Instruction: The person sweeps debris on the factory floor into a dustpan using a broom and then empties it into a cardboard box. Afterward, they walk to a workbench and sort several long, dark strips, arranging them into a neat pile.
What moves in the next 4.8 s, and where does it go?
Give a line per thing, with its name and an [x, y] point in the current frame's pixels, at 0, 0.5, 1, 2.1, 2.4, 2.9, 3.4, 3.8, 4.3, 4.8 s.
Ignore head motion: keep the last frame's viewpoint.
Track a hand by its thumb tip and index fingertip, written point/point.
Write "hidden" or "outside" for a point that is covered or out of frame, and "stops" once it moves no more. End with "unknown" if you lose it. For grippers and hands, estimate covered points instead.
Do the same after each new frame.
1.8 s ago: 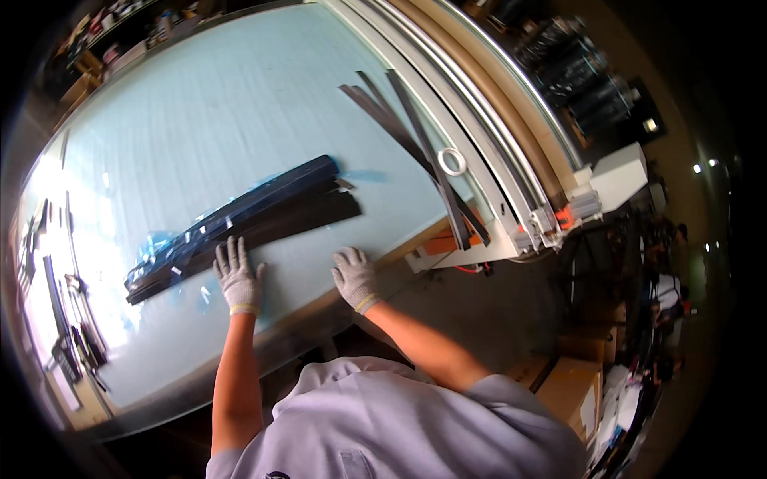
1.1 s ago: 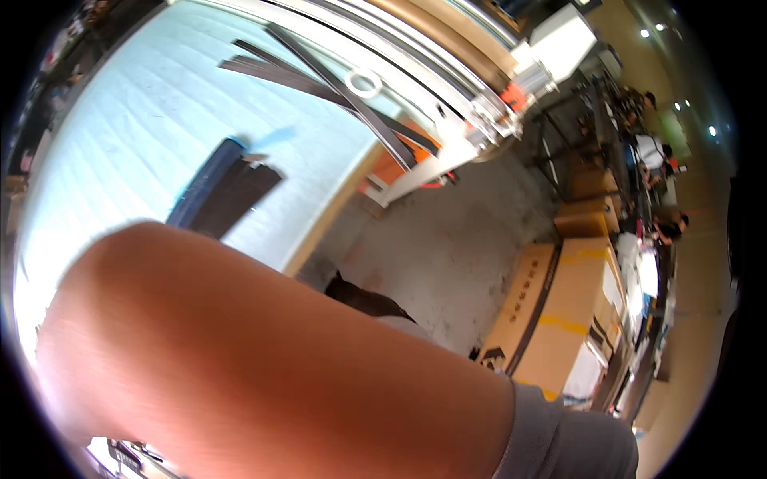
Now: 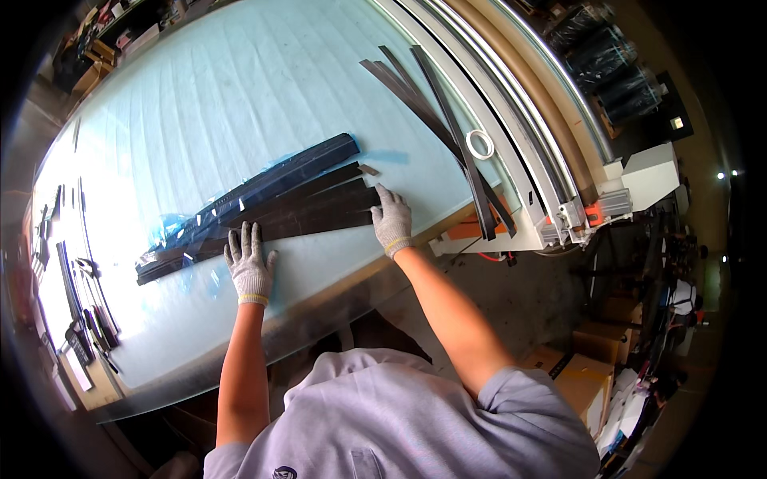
pair of long dark strips: [266, 234] [276, 252] [280, 264] [316, 305] [334, 280] [337, 275] [325, 284] [354, 315] [453, 123] [448, 131]
blue plastic film scrap: hidden hidden hidden [196, 282] [112, 347] [148, 357] stops
left hand: [271, 253]/[254, 225] [274, 260]/[267, 233] [291, 268]/[289, 258] [183, 281]/[181, 268] [104, 347]/[110, 346] [212, 304]/[195, 290] [172, 318]/[173, 319] [256, 298]/[271, 291] [254, 148]/[262, 125] [287, 256]/[292, 249]
right hand: [375, 208]/[382, 184] [384, 234]/[382, 227] [392, 259]/[391, 252] [452, 308]/[442, 301] [457, 286]/[448, 279] [461, 285]/[450, 279] [449, 305]/[440, 286] [474, 318]/[465, 301] [496, 233]/[508, 216] [485, 213]/[496, 192]

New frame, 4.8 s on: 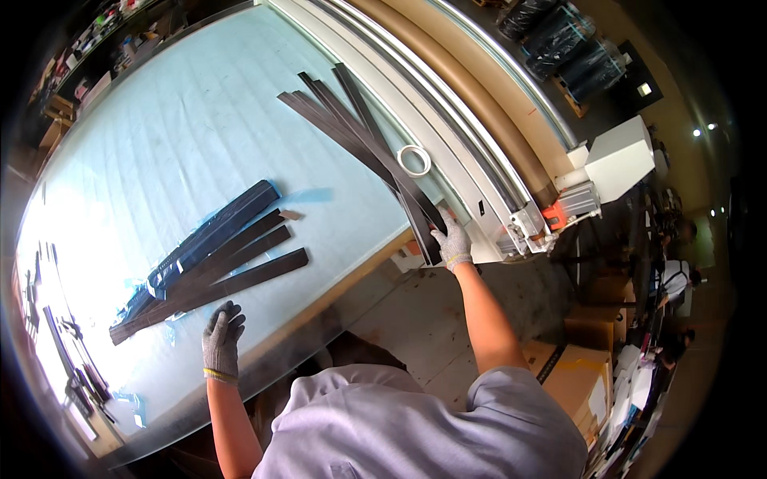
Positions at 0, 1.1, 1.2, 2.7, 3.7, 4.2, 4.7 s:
long dark strip: [216, 292] [224, 334] [225, 334] [232, 333] [201, 329] [219, 339] [266, 316]
long dark strip: hidden [236, 328] [237, 329] [248, 323] [232, 310] [240, 305] [240, 305]
left hand: [221, 314]/[229, 304] [262, 355]/[250, 331] [262, 355]/[250, 331] [225, 338]/[207, 326] [247, 328]/[227, 306] [189, 341]/[197, 325] [194, 298]/[201, 292]
right hand: [432, 232]/[441, 208] [351, 333]/[354, 341] [349, 334]/[351, 342] [330, 309]/[323, 304] [317, 305]/[312, 293] [381, 316]/[375, 312] [427, 336]/[425, 331]

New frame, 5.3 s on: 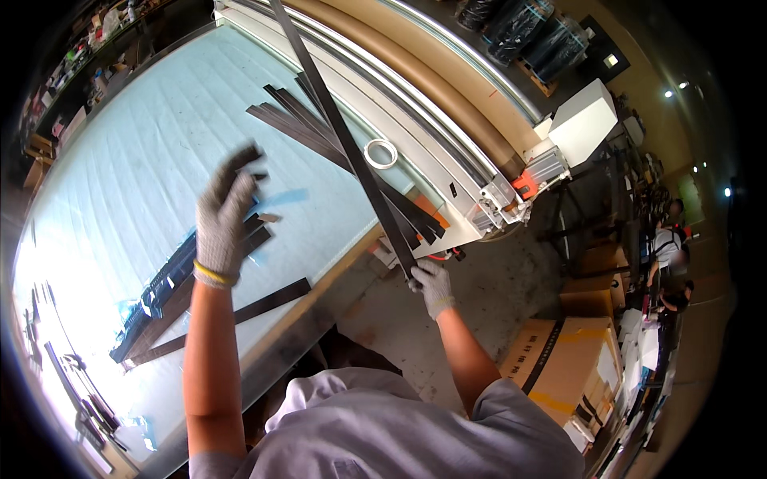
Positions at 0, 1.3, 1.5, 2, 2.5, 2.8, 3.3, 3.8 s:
long dark strip: [342, 132] [349, 158] [349, 158] [349, 158] hidden hidden hidden hidden
long dark strip: [237, 317] [234, 351] [234, 348] [250, 342] [323, 121] [341, 146] [341, 155] [333, 158]
long dark strip: [200, 291] [200, 291] [200, 291] [200, 291] [200, 291] [197, 293] [210, 314] [211, 327]
long dark strip: [192, 285] [192, 285] [192, 285] [192, 285] [192, 285] [192, 285] [192, 285] [204, 298]
left hand: [253, 180]/[253, 156] [260, 352]/[256, 330] [262, 346]/[258, 327] [245, 346]/[238, 325] [145, 269]/[113, 254] [211, 309]/[190, 288] [226, 332]/[202, 308] [216, 320]/[191, 298]
right hand: [412, 270]/[412, 266] [337, 319]/[334, 313] [332, 319]/[327, 306] [343, 306]/[335, 296] [417, 220]/[422, 200] [418, 224]/[425, 209] [410, 224]/[418, 205] [305, 263]/[303, 244]

